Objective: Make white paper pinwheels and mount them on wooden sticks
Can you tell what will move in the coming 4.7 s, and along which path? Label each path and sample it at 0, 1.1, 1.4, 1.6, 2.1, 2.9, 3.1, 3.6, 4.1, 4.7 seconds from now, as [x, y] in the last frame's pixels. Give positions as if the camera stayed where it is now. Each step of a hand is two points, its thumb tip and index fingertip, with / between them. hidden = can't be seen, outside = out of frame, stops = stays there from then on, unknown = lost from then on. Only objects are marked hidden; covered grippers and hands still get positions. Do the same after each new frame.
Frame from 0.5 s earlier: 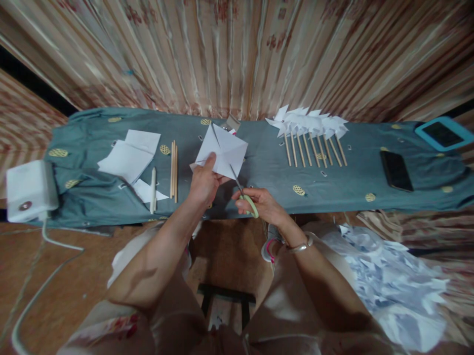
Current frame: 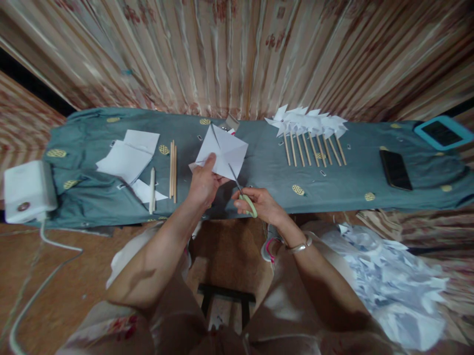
creased white paper square: [221, 152] [226, 155] [226, 157] [226, 156] [226, 156] [224, 154] [219, 150] [231, 158] [248, 174] [257, 175]
green-handled scissors: [241, 190] [242, 189] [242, 189] [242, 189] [242, 188] [241, 192] [241, 194] [273, 172] [279, 168] [290, 166]
left hand: [216, 152]/[220, 154] [222, 154]/[223, 157] [223, 154]/[223, 159] [224, 155]/[224, 159] [223, 155]/[224, 158] [219, 153]/[221, 155] [214, 151]/[217, 150] [225, 157]/[225, 157] [247, 169]/[242, 173] [243, 172]/[237, 174]
right hand: [231, 207]/[235, 204] [232, 204]/[235, 203] [232, 204]/[236, 203] [232, 202]/[235, 203] [231, 202]/[236, 203] [230, 206]/[235, 206] [233, 209]/[238, 209] [259, 174]/[261, 178] [261, 172]/[266, 170] [273, 172]/[277, 166]

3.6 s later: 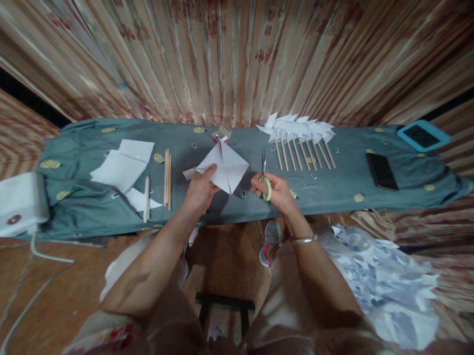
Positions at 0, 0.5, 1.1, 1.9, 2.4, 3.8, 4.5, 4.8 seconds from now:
creased white paper square: [224, 166] [240, 180] [249, 181] [235, 171] [220, 159] stops
green-handled scissors: [264, 177] [270, 174] [280, 171] [266, 175] [251, 186] [237, 197] stops
left hand: [218, 165]/[217, 165] [239, 176]/[235, 179] [235, 179]/[229, 181] [247, 181]/[246, 184] [219, 165]/[222, 162] [219, 164]/[222, 158] stops
right hand: [251, 181]/[253, 184] [253, 178]/[258, 176] [264, 177]/[268, 172] [247, 179]/[255, 176] [238, 189]/[241, 192] [229, 209]/[231, 210] stops

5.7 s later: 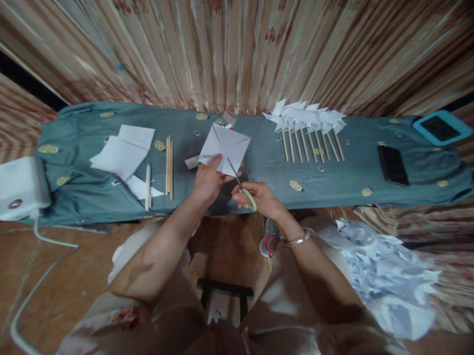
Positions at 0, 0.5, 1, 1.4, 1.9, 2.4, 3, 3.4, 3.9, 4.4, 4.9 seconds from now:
creased white paper square: [224, 150] [224, 149] [224, 149] [228, 152] [228, 152] [227, 152] [220, 147] [223, 151] [246, 174] stops
green-handled scissors: [240, 185] [241, 185] [242, 185] [243, 183] [243, 183] [243, 183] [243, 188] [263, 184] [269, 174] [270, 167] [270, 161]
left hand: [227, 155]/[226, 151] [229, 159]/[224, 155] [230, 161]/[224, 157] [233, 163]/[227, 161] [232, 163]/[226, 161] [232, 162]/[227, 161] [228, 158]/[221, 155] [229, 162]/[221, 158] [240, 181]/[238, 176] [227, 174]/[228, 158] [209, 167]/[210, 153]
right hand: [230, 199]/[235, 200] [230, 198]/[235, 199] [231, 199]/[236, 200] [232, 198]/[236, 199] [231, 198]/[237, 199] [230, 196]/[237, 199] [233, 203]/[238, 201] [254, 189]/[260, 183] [267, 181]/[274, 178] [267, 174]/[275, 171] [270, 169]/[277, 164]

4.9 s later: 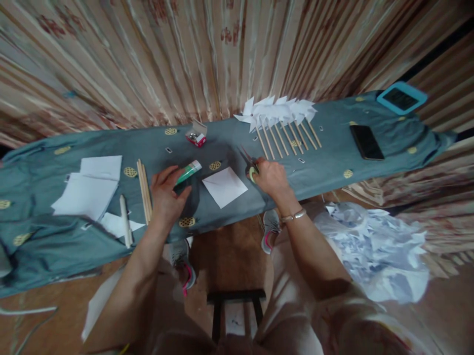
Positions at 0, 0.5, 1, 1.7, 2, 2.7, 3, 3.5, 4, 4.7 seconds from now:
green-handled scissors: [250, 166] [249, 161] [249, 160] [246, 165] [247, 168] [245, 166] [237, 159] stops
green and white glue stick: [187, 173] [185, 175] [181, 168] [208, 165] [210, 164] [212, 162] [212, 159] [222, 171] [228, 168] [235, 167]
translucent glue stick cap: [171, 181] [168, 187] [166, 185] [196, 183] [198, 182] [200, 180] [200, 178] [205, 188] [203, 193] [190, 187]
left hand: [189, 185]/[186, 171] [178, 186]/[177, 178] [177, 179]/[176, 180] [203, 174]/[206, 178] [204, 174]/[206, 178] [206, 172]/[207, 177] [207, 171]/[207, 175] [212, 181]/[214, 187] [210, 184]/[213, 190] [198, 188]/[203, 178]
right hand: [253, 173]/[258, 166] [251, 168]/[257, 165] [250, 167]/[256, 161] [246, 170]/[253, 169] [249, 174]/[253, 171] [244, 167]/[246, 162] [222, 167]/[222, 165] [215, 177]/[215, 180] [222, 169]/[224, 174] [233, 161]/[233, 169]

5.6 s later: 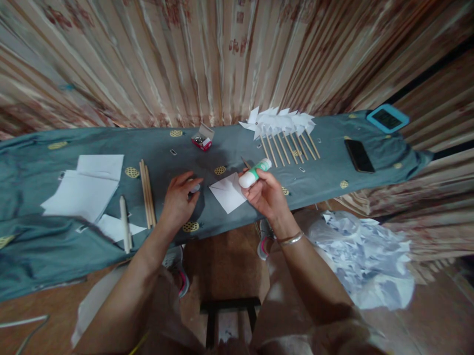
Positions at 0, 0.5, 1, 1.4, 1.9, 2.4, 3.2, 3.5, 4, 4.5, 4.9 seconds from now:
green and white glue stick: [255, 173] [256, 173] [257, 173] [260, 173] [261, 174] [261, 175] [244, 175] [243, 174] [240, 174] stops
left hand: [197, 191]/[203, 181] [197, 189]/[204, 175] [225, 203]/[232, 192] [237, 211]/[235, 194] [238, 214]/[237, 196] [238, 215]/[237, 197] [239, 216]/[239, 197] stops
right hand: [255, 166]/[250, 171] [255, 168]/[251, 170] [256, 170]/[255, 169] [260, 171]/[258, 169] [257, 171]/[256, 170] [256, 176]/[257, 175] [233, 182]/[242, 185] [231, 182]/[240, 184] [227, 182]/[237, 184] [225, 185]/[235, 184] [225, 188]/[235, 187]

